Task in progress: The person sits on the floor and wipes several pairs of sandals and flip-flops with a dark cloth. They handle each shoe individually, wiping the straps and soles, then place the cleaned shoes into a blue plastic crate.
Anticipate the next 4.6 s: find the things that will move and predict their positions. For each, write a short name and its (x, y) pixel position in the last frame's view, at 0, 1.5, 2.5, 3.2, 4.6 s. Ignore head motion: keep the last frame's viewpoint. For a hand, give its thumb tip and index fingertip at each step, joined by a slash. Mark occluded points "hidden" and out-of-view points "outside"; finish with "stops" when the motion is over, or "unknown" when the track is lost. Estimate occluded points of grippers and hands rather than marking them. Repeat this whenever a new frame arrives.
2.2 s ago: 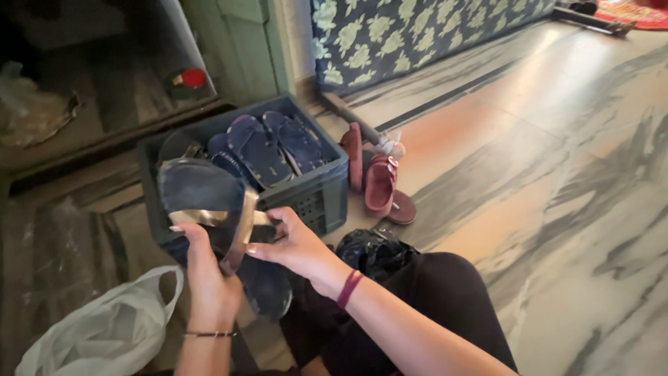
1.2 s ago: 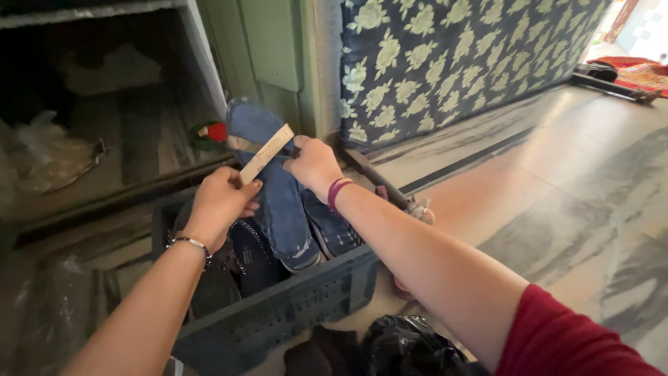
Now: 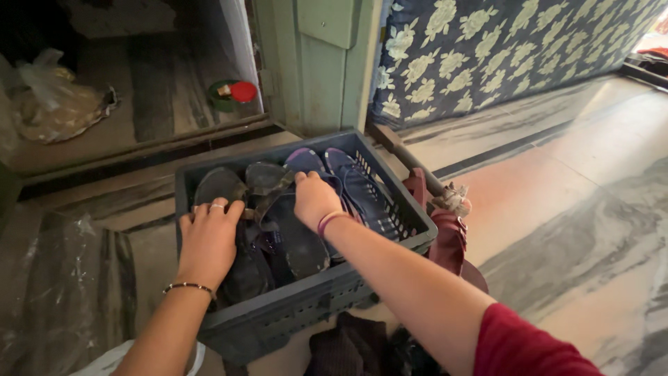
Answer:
left hand: (223, 231)/(238, 208) (256, 259)/(252, 234) (262, 262)/(254, 242) (268, 259)/(257, 238) (303, 264)/(289, 226)
right hand: (305, 197)/(301, 181) (285, 253)/(285, 222) (289, 262)/(300, 243) (286, 297)/(293, 263) (318, 287)/(309, 240)

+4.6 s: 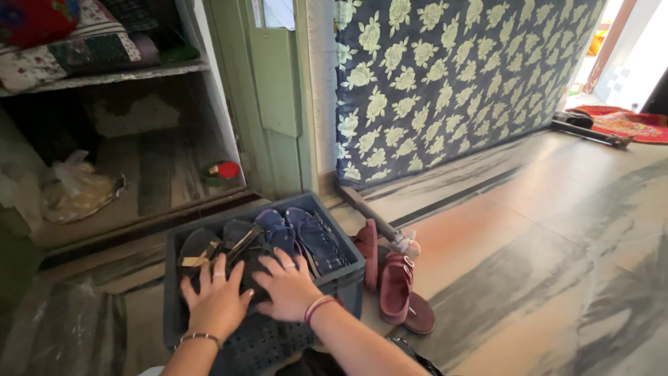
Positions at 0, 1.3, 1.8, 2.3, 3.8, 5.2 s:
maroon buckled slide sandal: (396, 287) (397, 284) (401, 277) (395, 244) outside outside
dark cloth: (313, 366) (313, 366) (313, 366) (313, 366) outside outside
left hand: (250, 295)/(240, 265) (393, 266)/(394, 264) (402, 274)/(405, 266) (396, 216)/(367, 206) (223, 366)/(233, 338) (207, 362)/(233, 344)
right hand: (261, 312)/(255, 275) (408, 274)/(397, 266) (408, 289)/(408, 267) (422, 258)/(414, 229) (298, 362)/(306, 342) outside/(238, 354)

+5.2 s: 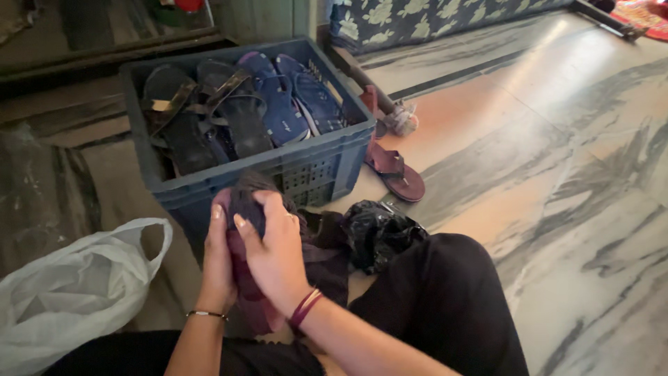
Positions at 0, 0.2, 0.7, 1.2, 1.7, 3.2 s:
maroon buckled slide sandal: (250, 266) (255, 261) (259, 264) (257, 261) (214, 232) (258, 176)
dark cloth: (303, 240) (280, 224) (258, 210) (293, 213) (298, 253) (324, 214)
left hand: (215, 208)/(237, 195) (211, 206)/(238, 193) (213, 208)/(233, 197) (206, 210)/(244, 206) (124, 205)/(185, 180) (208, 148)/(223, 122)
right hand: (240, 221)/(254, 198) (247, 207)/(259, 183) (255, 183)/(251, 179) (290, 168)/(288, 160) (266, 219)/(257, 212) (310, 201)/(312, 189)

